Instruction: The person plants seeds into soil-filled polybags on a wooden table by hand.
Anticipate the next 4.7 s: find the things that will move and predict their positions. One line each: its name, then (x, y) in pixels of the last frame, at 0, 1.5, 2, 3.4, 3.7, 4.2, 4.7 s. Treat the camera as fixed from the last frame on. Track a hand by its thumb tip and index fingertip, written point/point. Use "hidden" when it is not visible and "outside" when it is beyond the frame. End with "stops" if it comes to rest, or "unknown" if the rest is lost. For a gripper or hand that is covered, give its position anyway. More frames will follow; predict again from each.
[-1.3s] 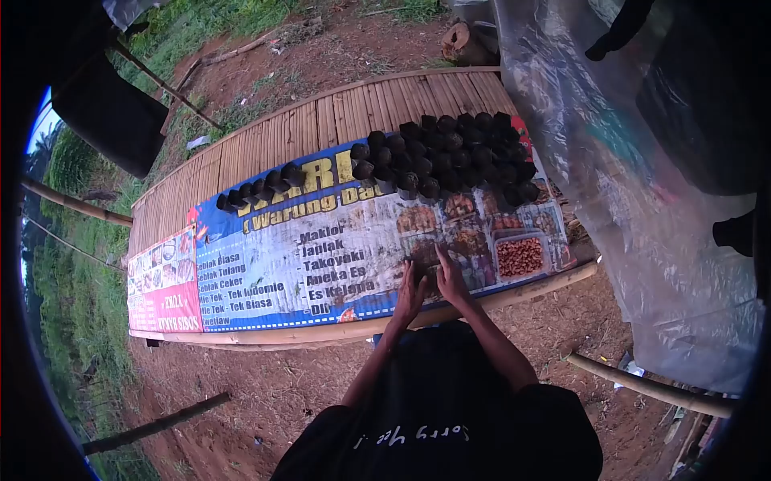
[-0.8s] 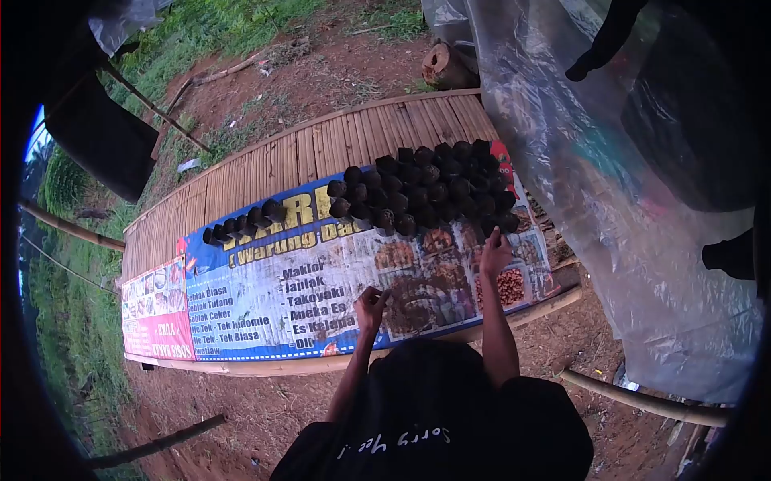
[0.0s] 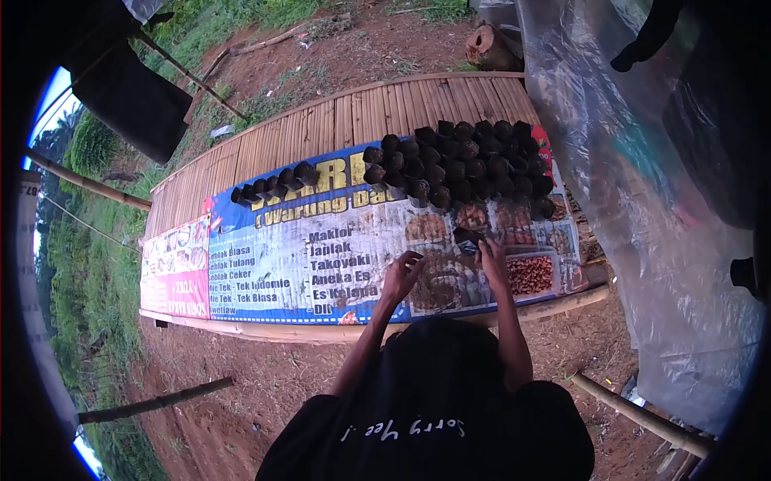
black soil-filled polybag: (467, 239) (432, 282) stops
small pale wooden stick: hidden hidden hidden hidden (465, 237) (452, 251) (450, 280)
left hand: (425, 261)/(419, 258) (419, 279)/(414, 277) (424, 276)/(422, 269) (419, 277)/(417, 273) (415, 276)/(411, 273) (421, 291)/(422, 264) (427, 296)/(428, 268)
right hand: (479, 241)/(477, 245) (439, 283)/(451, 285) (436, 288)/(446, 288) (442, 274)/(453, 275) (464, 250)/(463, 238) (455, 256)/(459, 251) (449, 282)/(450, 278)

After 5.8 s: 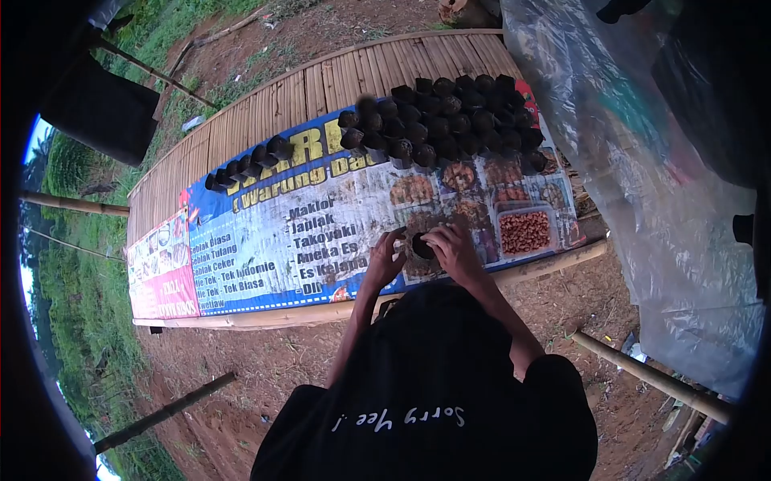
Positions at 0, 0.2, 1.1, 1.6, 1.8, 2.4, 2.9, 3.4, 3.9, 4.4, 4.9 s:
left hand: (410, 256)/(403, 231) (413, 239)/(406, 232) (413, 245)/(410, 245) (414, 246)/(411, 245) (415, 247)/(413, 246) (413, 246)/(411, 245) (414, 247)/(412, 245) (415, 246)/(413, 245) (416, 246)/(412, 246) (418, 239)/(412, 235) (417, 240)/(413, 239)

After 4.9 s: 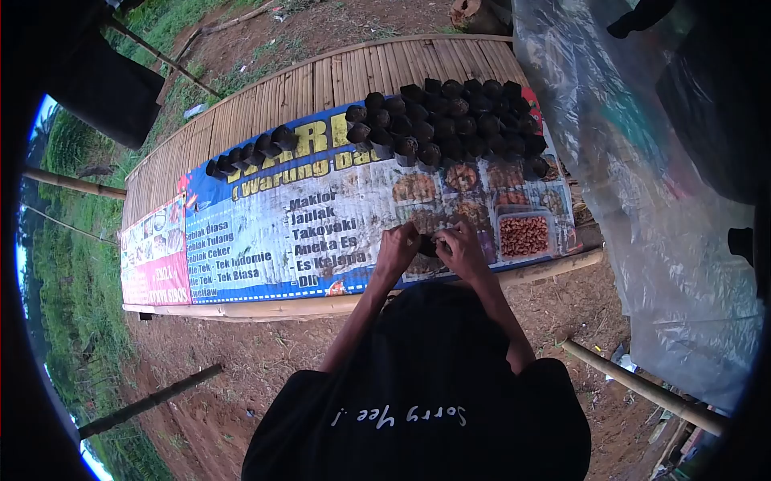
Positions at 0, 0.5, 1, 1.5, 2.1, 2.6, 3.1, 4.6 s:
small pale wooden stick: (435, 238) (433, 239) (433, 241) (465, 205) hidden hidden hidden hidden
left hand: (418, 237)/(414, 236) (418, 237)/(414, 236) (411, 239)/(408, 238) (408, 241)/(403, 241) (425, 241)/(421, 231) (405, 237)/(402, 234) (393, 242)/(389, 241) (374, 227)/(373, 223)
right hand: (439, 245)/(439, 237) (437, 246)/(437, 237) (435, 247)/(434, 240) (467, 208)/(467, 197) (527, 231)/(531, 223) (525, 221)/(530, 220) (462, 224)/(461, 222) (427, 232)/(436, 229)

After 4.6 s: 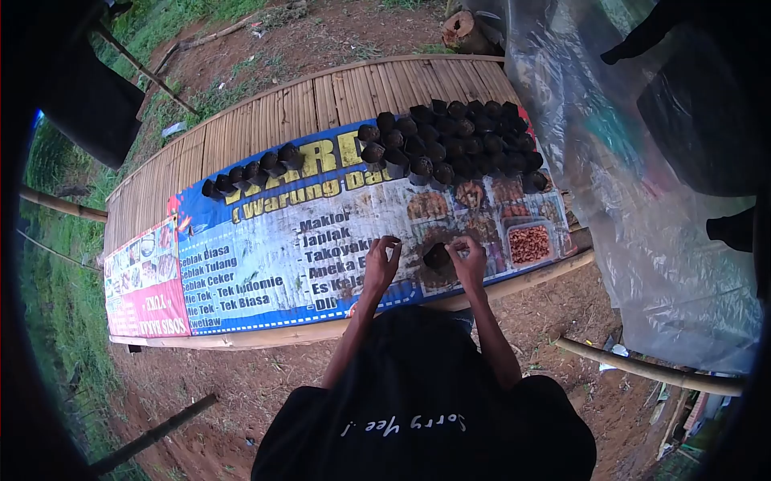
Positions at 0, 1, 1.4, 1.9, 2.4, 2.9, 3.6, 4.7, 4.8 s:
black soil-filled polybag: (437, 257) (438, 255) (437, 256) (435, 258) (434, 259) (437, 256) (435, 258) (422, 259) (420, 260)
left hand: (398, 246)/(396, 242) (400, 250)/(397, 245) (401, 250)/(397, 244) (411, 255)/(407, 247) (420, 261)/(415, 255) (429, 261)/(419, 261) (430, 265)/(420, 265) (407, 255)/(404, 254) (408, 257)/(403, 256)
right hand: (448, 247)/(455, 244) (432, 255)/(443, 242) (431, 255)/(443, 243) (439, 249)/(448, 242) (434, 253)/(438, 246) (443, 251)/(452, 250) (445, 247)/(449, 246) (438, 258)/(443, 264) (432, 258)/(439, 264)

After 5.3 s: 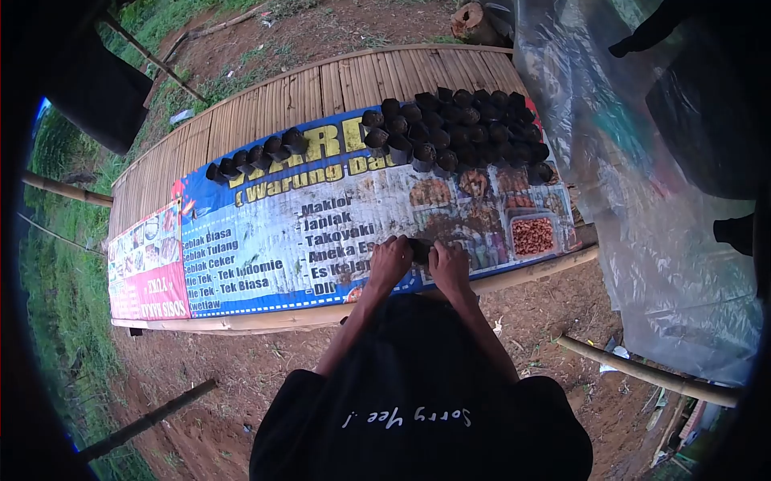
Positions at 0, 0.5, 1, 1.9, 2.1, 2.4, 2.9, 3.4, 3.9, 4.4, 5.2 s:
black soil-filled polybag: (419, 251) (421, 250) (422, 251) (420, 246) (419, 244) (420, 244) (419, 243) (420, 243) (421, 236) (426, 231) (426, 232)
left hand: (408, 249)/(404, 248) (406, 249)/(403, 248) (410, 248)/(406, 245) (409, 247)/(404, 244) (409, 246)/(404, 243) (411, 247)/(405, 243) (411, 246)/(406, 241) (410, 253)/(403, 251) (404, 236)/(401, 235) (411, 227)/(408, 223) (409, 232)/(402, 233)

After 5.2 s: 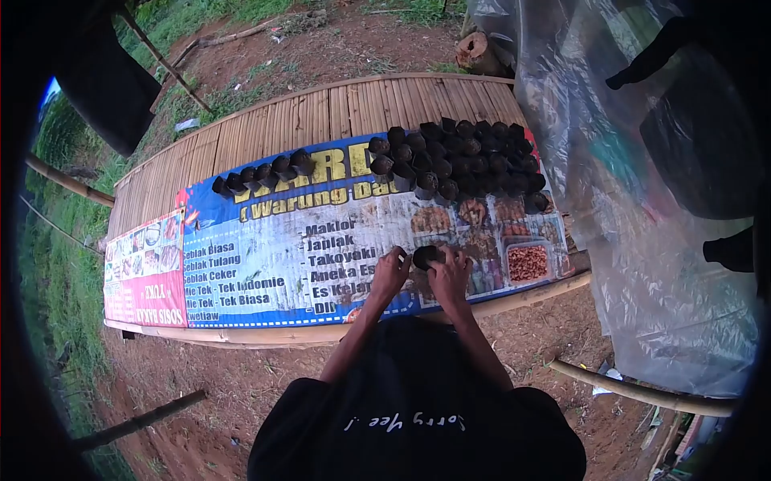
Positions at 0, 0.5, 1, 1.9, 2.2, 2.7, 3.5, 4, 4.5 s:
left hand: (410, 257)/(403, 257) (411, 259)/(405, 258) (409, 257)/(404, 257) (414, 254)/(407, 254) (411, 261)/(406, 261) (409, 262)/(406, 262) (414, 259)/(411, 257) (421, 270)/(404, 273) (413, 266)/(409, 268)

